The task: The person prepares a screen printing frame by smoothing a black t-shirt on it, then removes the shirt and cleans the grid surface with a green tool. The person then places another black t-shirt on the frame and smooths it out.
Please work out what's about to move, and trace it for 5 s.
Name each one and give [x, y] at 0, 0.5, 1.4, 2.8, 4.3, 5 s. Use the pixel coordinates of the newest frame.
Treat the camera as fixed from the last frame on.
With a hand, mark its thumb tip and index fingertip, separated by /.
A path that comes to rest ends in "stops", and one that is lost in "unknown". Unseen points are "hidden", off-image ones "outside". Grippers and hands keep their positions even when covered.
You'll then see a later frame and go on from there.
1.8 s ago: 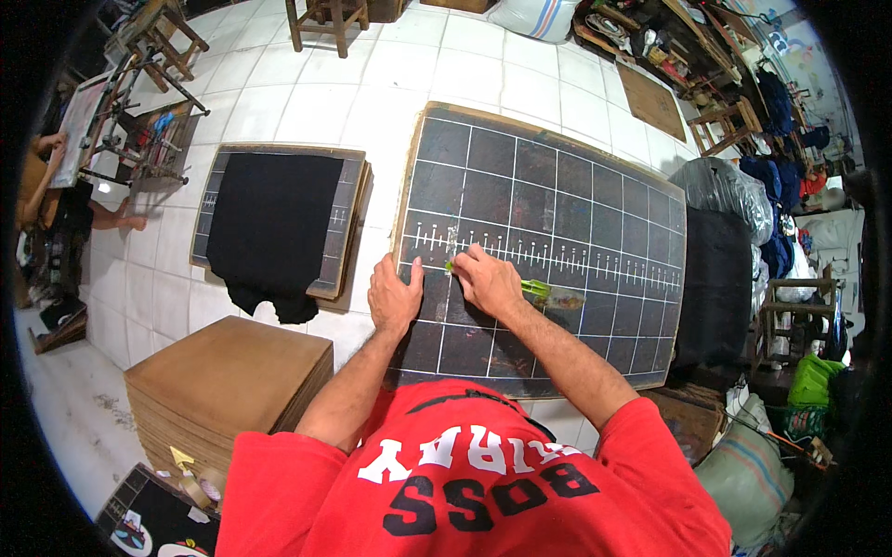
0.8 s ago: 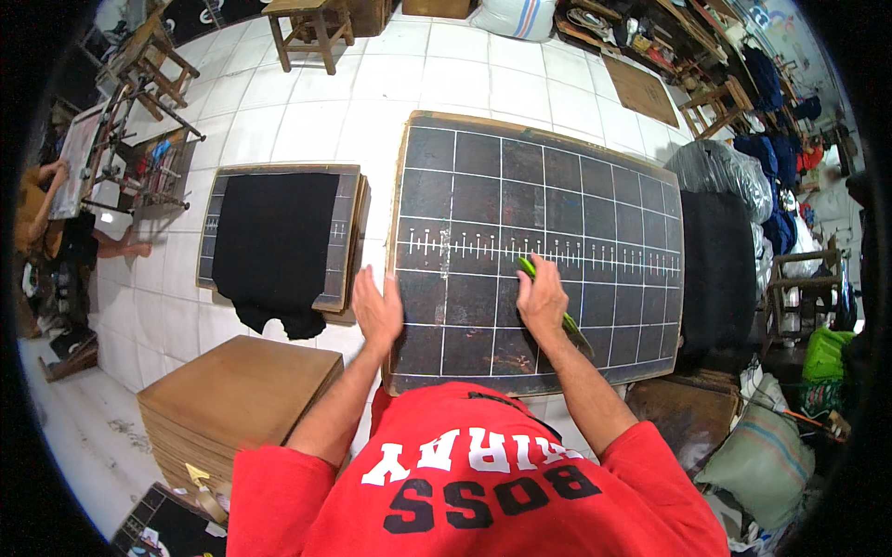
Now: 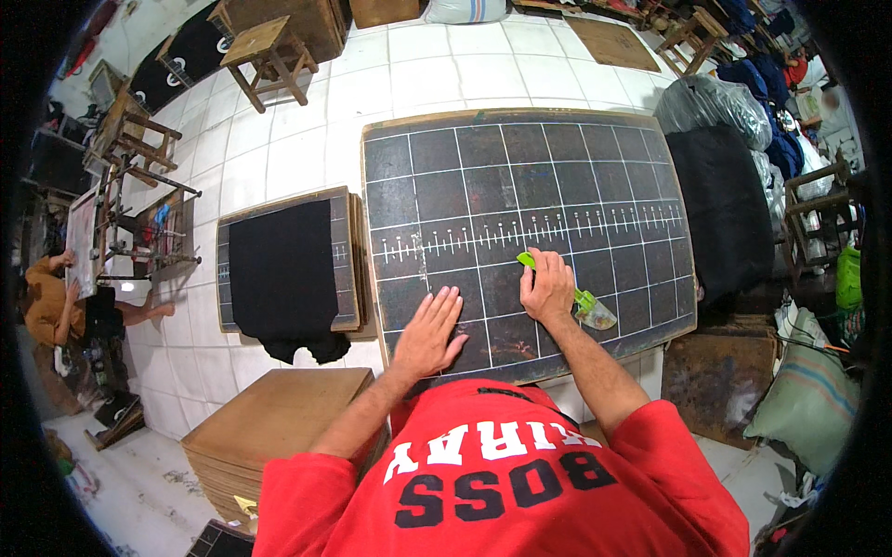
left hand: [459, 329]/[451, 291] [449, 321]/[448, 282] [440, 326]/[438, 279] [447, 281]/[416, 243] [407, 267]/[427, 227] [405, 211]/[412, 173]

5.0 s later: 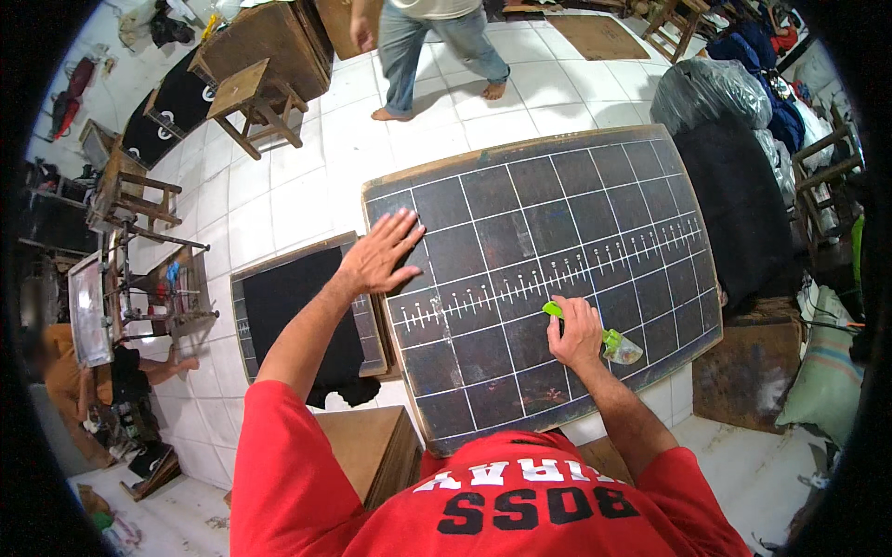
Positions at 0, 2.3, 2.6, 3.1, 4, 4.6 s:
green-handled scraper: [596, 333] [595, 331] [595, 330] [592, 325] [658, 415] [710, 389]
left hand: [419, 269]/[420, 226] [458, 386]/[464, 351] [434, 325]/[413, 288] [352, 318]/[342, 330] unknown
right hand: [553, 319]/[556, 297] [553, 314]/[557, 295] [552, 312]/[556, 293] [544, 306]/[548, 291] [678, 417]/[680, 416] [720, 397]/[723, 392]

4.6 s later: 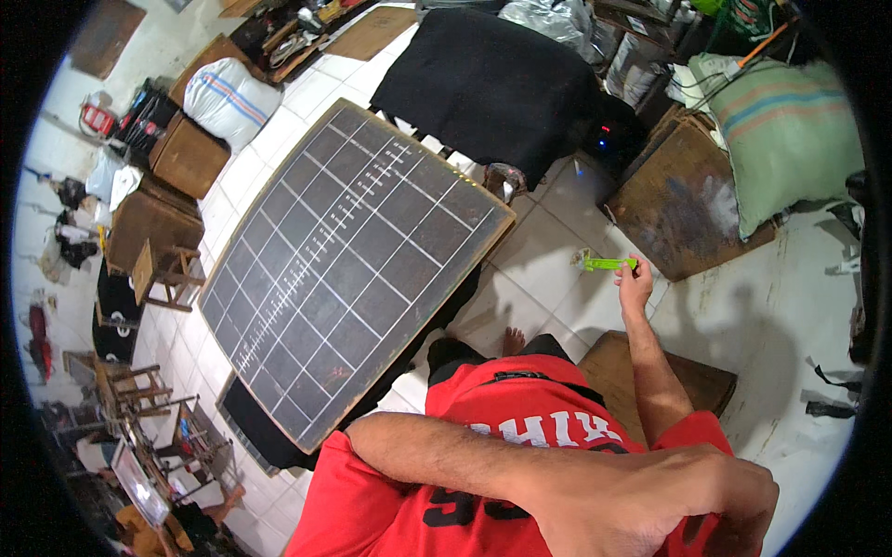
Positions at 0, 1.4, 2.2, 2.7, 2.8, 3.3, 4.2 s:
green-handled scraper: [604, 263] [457, 258] hidden hidden hidden hidden hidden
black t-shirt panel: [485, 91] [485, 91] [481, 89] [485, 80] [486, 76] [496, 64] [504, 56]
right hand: [624, 263]/[628, 255] [463, 271]/[461, 268] [544, 202]/[547, 193] [567, 193]/[570, 185] [569, 189]/[575, 183] [563, 130]/[562, 134] [577, 44]/[556, 50]

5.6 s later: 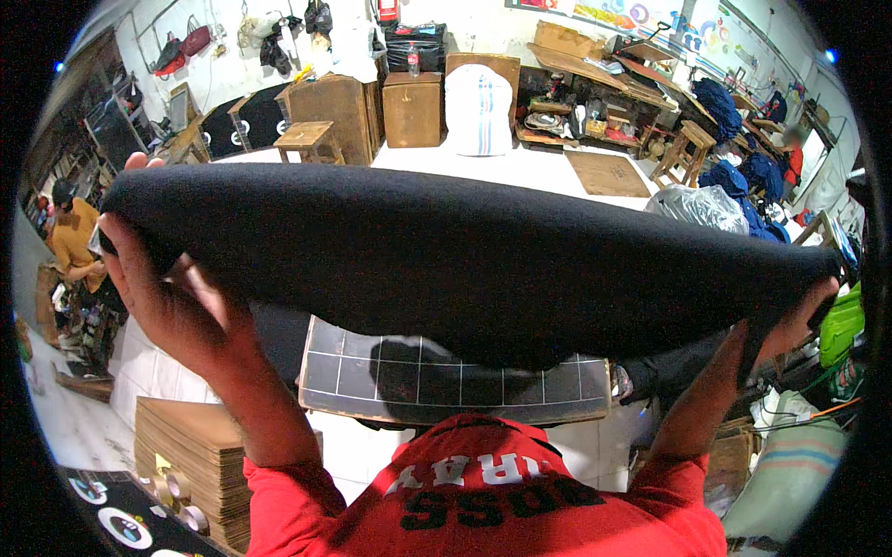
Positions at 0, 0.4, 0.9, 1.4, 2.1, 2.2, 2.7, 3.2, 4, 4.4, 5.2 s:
black t-shirt panel: [467, 258] [472, 329] [477, 352] [466, 354] [468, 347] [467, 346] [461, 267] [475, 135] [459, 255] [456, 273] [459, 292]
left hand: [122, 221]/[142, 181] [379, 241]/[368, 246] [365, 361]/[363, 356] [344, 365]/[347, 367] [339, 339]/[335, 349] [326, 319]/[325, 336] [302, 176]/[309, 184] [324, 102]/[334, 104] [353, 263]/[359, 272] [347, 300]/[354, 310] [340, 341]/[344, 351]
right hand: [812, 269]/[799, 243] [597, 249]/[585, 255] [574, 368]/[577, 370] [576, 362]/[584, 361] [598, 341]/[594, 343] [609, 320]/[604, 320] [639, 197]/[640, 206] [639, 129]/[630, 128] [585, 269]/[578, 279] [592, 304]/[584, 315] [594, 345]/[586, 353]

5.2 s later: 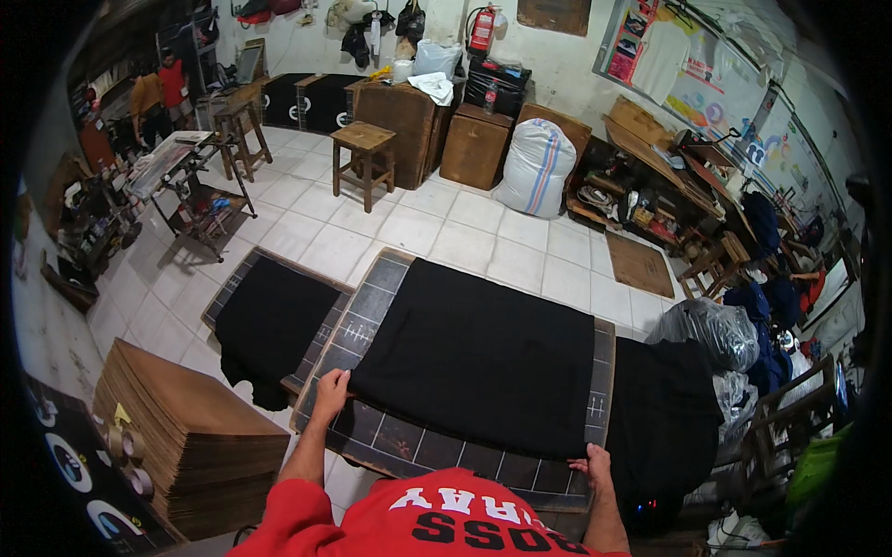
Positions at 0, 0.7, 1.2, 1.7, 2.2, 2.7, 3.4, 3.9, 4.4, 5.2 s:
black t-shirt panel: [481, 359] [473, 367] [477, 371] [481, 375] [480, 375] [481, 377] stops
left hand: [346, 370]/[346, 380] [339, 383]/[339, 393] [334, 384]/[333, 392] [344, 383]/[335, 387] [341, 384]/[340, 386] [333, 390]/[328, 389] [338, 398]/[335, 399] [337, 400]/[336, 402] [335, 402]/[334, 402] [342, 406]/[330, 397]
right hand: [590, 441]/[579, 446] [584, 453]/[574, 460] [578, 457]/[568, 464] [562, 463]/[568, 462] [560, 463]/[558, 464] [561, 468]/[559, 470] [563, 474]/[562, 474] [565, 476]/[563, 476] [563, 478]/[563, 478] [568, 478]/[568, 481]

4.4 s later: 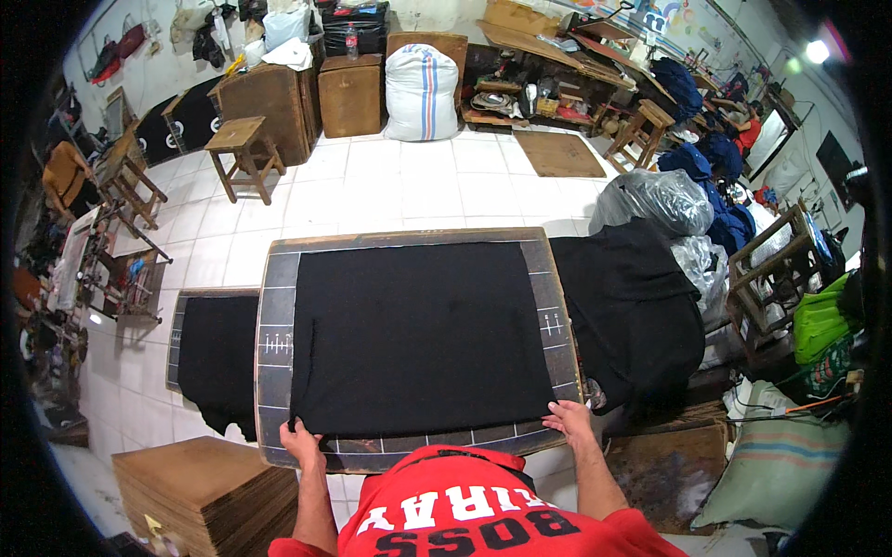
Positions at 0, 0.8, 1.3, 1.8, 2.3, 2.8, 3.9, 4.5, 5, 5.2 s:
black t-shirt panel: [421, 338] [417, 341] [421, 340] [418, 345] [419, 342] [423, 332] [400, 339] [412, 364] [415, 377] [415, 365]
left hand: [296, 417]/[297, 417] [302, 420]/[287, 416] [322, 333]/[315, 315] [308, 263]/[302, 260] [341, 283]/[334, 259] [343, 306]/[339, 291] [344, 446]/[341, 434] [347, 505]/[347, 495] [340, 516]/[340, 512] [348, 505]/[346, 502]
right hand: [550, 404]/[552, 402] [554, 403]/[557, 404] [559, 406]/[564, 409] [563, 415]/[569, 418] [559, 416]/[566, 422] [504, 280]/[514, 258] [540, 395]/[541, 382] [545, 467]/[539, 459] [535, 486]/[531, 480] [526, 477]/[523, 471]

